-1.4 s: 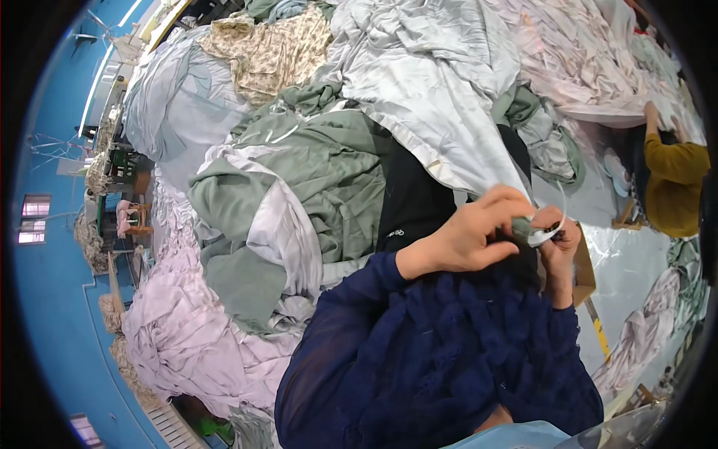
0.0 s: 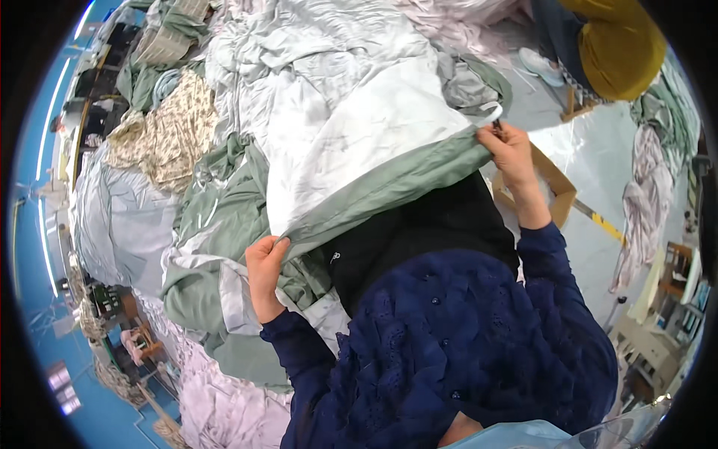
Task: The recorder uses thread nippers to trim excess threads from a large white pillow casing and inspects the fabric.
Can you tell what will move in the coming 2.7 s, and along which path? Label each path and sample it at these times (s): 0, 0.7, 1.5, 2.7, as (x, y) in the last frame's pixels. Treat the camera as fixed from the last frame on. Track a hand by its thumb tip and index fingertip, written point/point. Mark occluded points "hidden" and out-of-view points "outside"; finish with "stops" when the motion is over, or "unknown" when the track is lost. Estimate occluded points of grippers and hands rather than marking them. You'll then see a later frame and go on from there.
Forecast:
white and green pillow casing: (365, 140) (379, 141) (367, 144) (375, 164)
black thread nippers: (497, 127) (491, 155) (463, 144) (522, 157)
left hand: (286, 241)/(287, 244) (298, 238)/(295, 246) (300, 238)/(298, 244) (318, 247)/(316, 245)
right hand: (482, 131)/(480, 132) (477, 166)/(477, 165) (459, 147)/(464, 140) (509, 163)/(506, 154)

